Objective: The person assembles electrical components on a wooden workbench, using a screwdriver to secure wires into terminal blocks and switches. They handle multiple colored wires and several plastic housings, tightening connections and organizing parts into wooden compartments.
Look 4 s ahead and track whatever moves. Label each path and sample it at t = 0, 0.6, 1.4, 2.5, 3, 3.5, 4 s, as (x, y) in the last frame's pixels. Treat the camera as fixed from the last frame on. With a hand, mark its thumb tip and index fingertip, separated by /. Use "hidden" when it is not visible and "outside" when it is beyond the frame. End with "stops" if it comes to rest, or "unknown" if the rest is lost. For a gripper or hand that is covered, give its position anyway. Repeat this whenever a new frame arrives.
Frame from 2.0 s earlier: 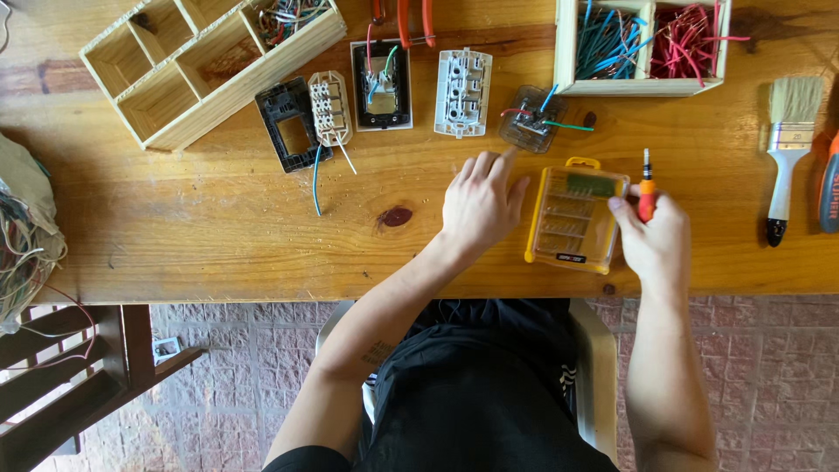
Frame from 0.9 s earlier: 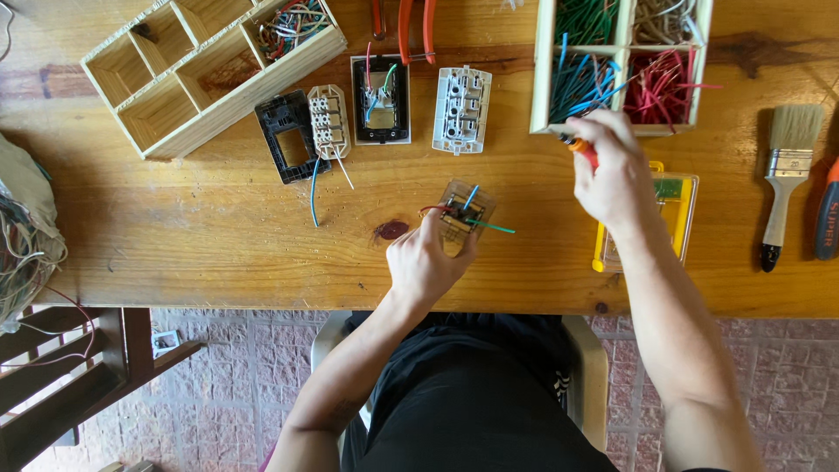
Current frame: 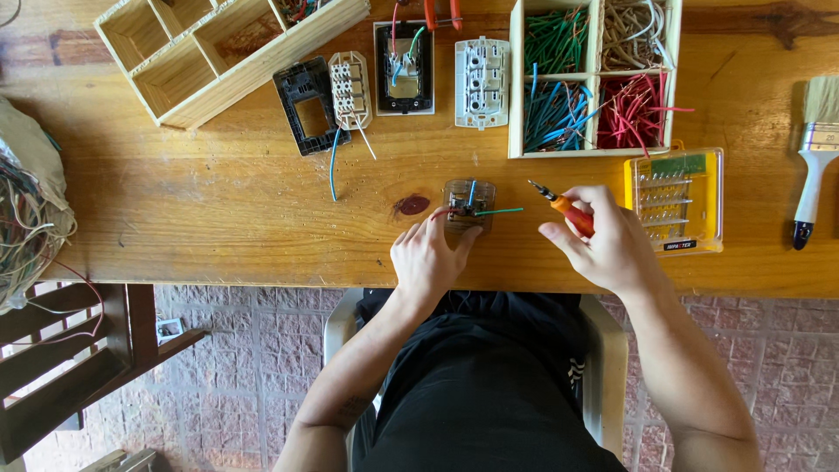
orange and red screwdriver: (565, 208) (545, 230) (521, 211) (528, 215) (527, 214) (524, 215) (547, 198)
short green wire: (499, 211) (501, 214) (506, 219) (507, 224) stops
short red wire: (443, 211) (450, 217) (453, 224) (462, 225) stops
left hand: (478, 230)/(445, 207) (468, 228)/(458, 187) (470, 231)/(470, 204) (479, 228)/(479, 205) stops
right hand: (548, 221)/(568, 196) (544, 234)/(544, 223) (533, 204)/(524, 203) (531, 218)/(529, 210) (526, 221)/(526, 208) (524, 211)/(524, 214) (544, 201)/(548, 190)

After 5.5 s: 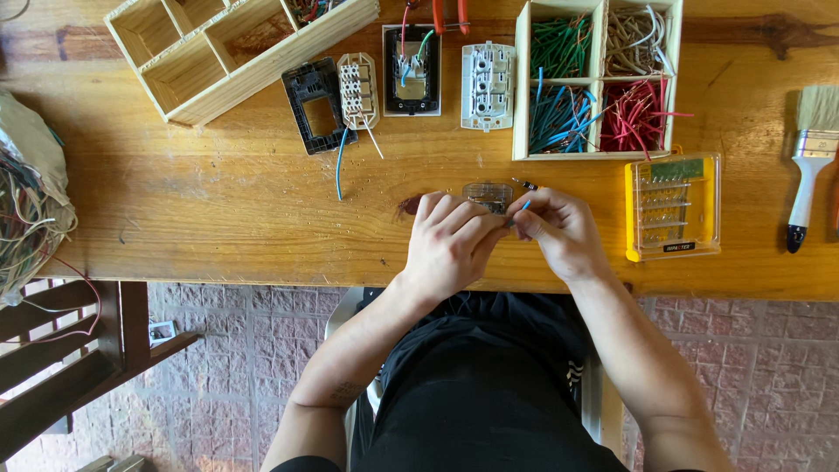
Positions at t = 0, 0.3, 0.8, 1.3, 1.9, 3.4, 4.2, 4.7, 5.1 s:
orange and red screwdriver: (543, 191) (543, 191) (543, 191) (543, 191) (543, 191) (543, 191) (540, 234) stops
short blue wire: (519, 212) (523, 216) (527, 230) (515, 229) (515, 230) hidden hidden hidden hidden
left hand: (506, 226)/(503, 221) (508, 226)/(503, 226) (509, 230)/(504, 227) (501, 224)/(498, 227) (507, 228)/(500, 229) (446, 227)/(444, 212) (489, 224)/(490, 201) stops
right hand: (514, 213)/(512, 211) (513, 215)/(514, 213) (521, 228)/(529, 222) (520, 224)/(523, 229) (516, 231)/(517, 236) (578, 195)/(579, 193) (535, 240)/(540, 226) (536, 236)/(540, 222) (537, 234)/(537, 234)

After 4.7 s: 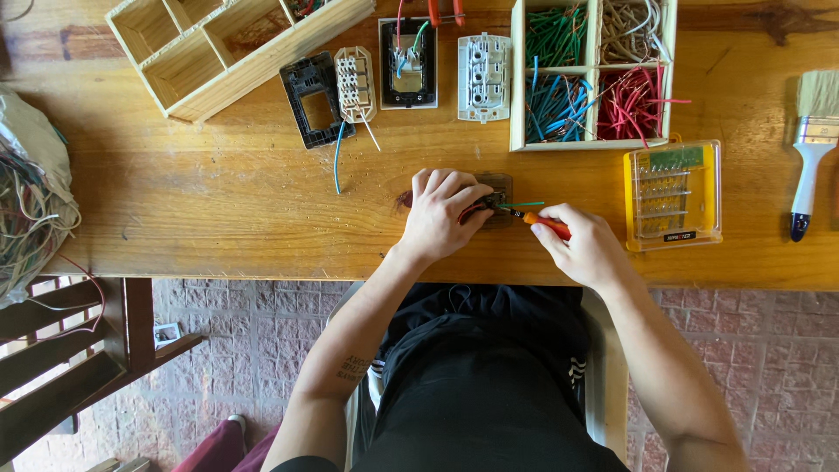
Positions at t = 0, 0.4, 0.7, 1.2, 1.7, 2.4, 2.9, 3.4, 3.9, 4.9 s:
short green wire: (523, 205) (524, 207) (525, 206) (525, 206) (524, 204) (521, 202) (505, 202) (512, 205) (531, 197) (556, 179)
left hand: (487, 212)/(488, 191) (489, 212)/(490, 193) (489, 213)/(491, 192) (490, 215)/(490, 193) (491, 214)/(491, 192) (487, 216)/(487, 192) (482, 212)/(484, 189) (486, 214)/(486, 190) (485, 214)/(485, 190) (471, 234)/(473, 186)
right hand: (535, 226)/(539, 212) (536, 224)/(536, 225) (528, 229)/(539, 213) (529, 221)/(536, 216) (518, 230)/(531, 208) (530, 223)/(540, 207) (518, 204)/(519, 192) (528, 204)/(531, 205) (550, 193)/(550, 198) (572, 180)/(571, 179)

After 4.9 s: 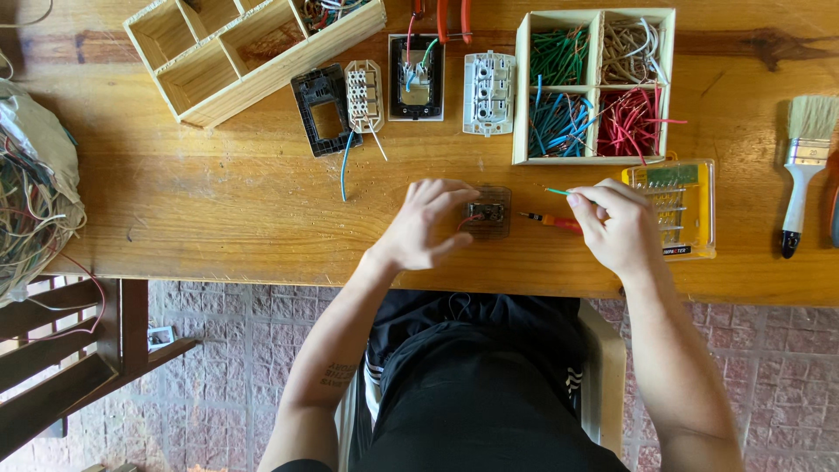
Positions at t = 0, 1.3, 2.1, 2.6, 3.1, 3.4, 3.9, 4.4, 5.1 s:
short green wire: (558, 191) (527, 235) (514, 234) (514, 233) (535, 225) (515, 233) (516, 241) stops
left hand: (474, 243)/(477, 197) (515, 233)/(506, 232) (498, 230)/(496, 236) (495, 228)/(490, 232) (426, 207)/(427, 213) (438, 212)/(442, 213) (490, 240)/(484, 243) (491, 241)/(484, 244) (497, 236)/(490, 238)
right hand: (573, 193)/(572, 192) (541, 231)/(538, 241) (528, 232)/(522, 232) (531, 231)/(530, 237) (547, 228)/(547, 229) (524, 231)/(521, 227) (533, 228)/(540, 261) (538, 242)/(544, 262) (514, 248)/(519, 227)

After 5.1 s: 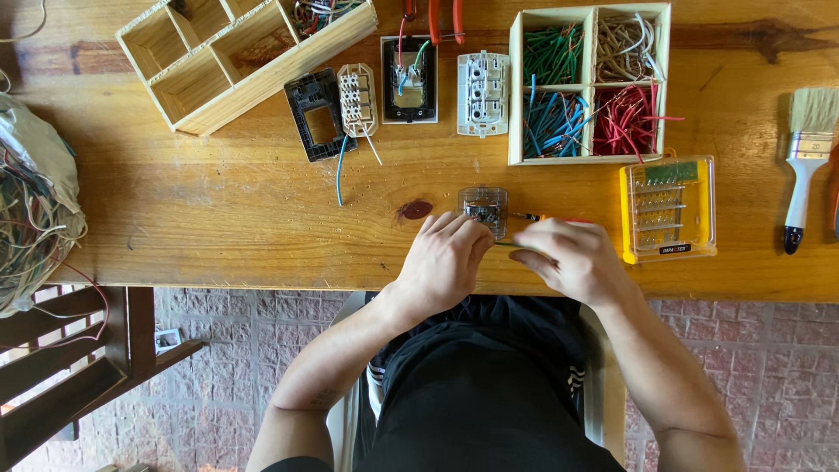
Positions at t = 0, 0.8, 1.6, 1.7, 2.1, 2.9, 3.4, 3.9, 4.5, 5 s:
orange and red screwdriver: (556, 220) (556, 220) (558, 238) (551, 242) (534, 245) (528, 235) stops
short green wire: (509, 244) (597, 85) hidden hidden hidden hidden hidden hidden hidden hidden
short red wire: (460, 225) (460, 225) (503, 238) (483, 245) (505, 236) stops
left hand: (492, 240)/(486, 242) (419, 217)/(414, 227) (483, 249)/(481, 200) (483, 240)/(482, 202) (492, 245)/(476, 203) stops
right hand: (509, 253)/(514, 232) (621, 77)/(615, 90) (554, 245)/(562, 231) (550, 248)/(555, 235) (530, 251)/(535, 239) (524, 240)/(530, 233) (520, 240)/(528, 226) (514, 237)/(524, 222) (510, 240)/(518, 225) (519, 230)/(519, 215)

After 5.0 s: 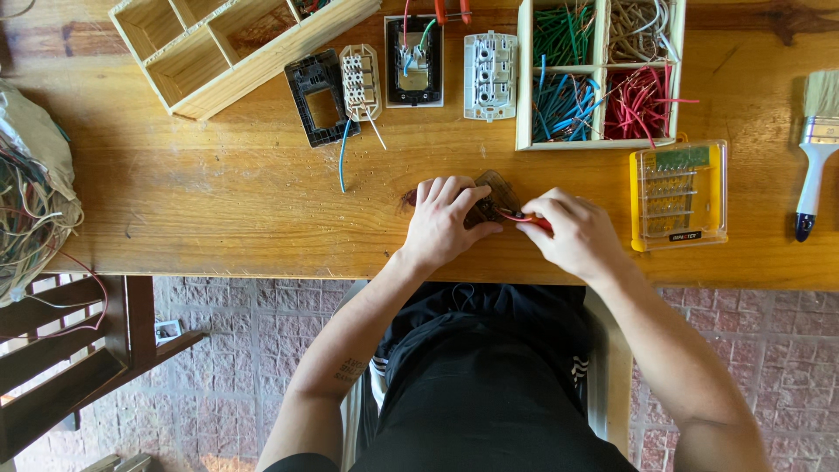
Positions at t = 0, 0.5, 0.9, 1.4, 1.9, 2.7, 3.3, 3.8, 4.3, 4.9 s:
orange and red screwdriver: (536, 222) (552, 181) (560, 190) (560, 190) (560, 190) (560, 190) (560, 190) hidden hidden (568, 194)
clear plastic switch module: (489, 199) (489, 199) (486, 199) (491, 200) (490, 192) (470, 184) (439, 169) (475, 82) stops
short red wire: (516, 218) (516, 218) (505, 213) (622, 140) hidden hidden hidden hidden hidden hidden
white socket module: (490, 76) (490, 76) (490, 76) (490, 76) (490, 76) (490, 76) (483, 74) (492, 199) stops
left hand: (500, 228)/(486, 188) (499, 229)/(486, 188) (500, 229)/(485, 187) (499, 231)/(486, 189) (478, 212)/(481, 175) (464, 201)/(469, 173) (441, 183)/(436, 155) (481, 100)/(478, 70) (471, 196)/(477, 169) (485, 233)/(487, 168)
right hand: (526, 218)/(527, 202) (540, 201)/(538, 186) (509, 215)/(508, 215) (623, 149)/(619, 139) (661, 120)/(669, 112) (522, 172)/(518, 169) (491, 118)/(473, 29) (503, 231)/(488, 174) (491, 231)/(479, 174) (563, 206)/(572, 189)

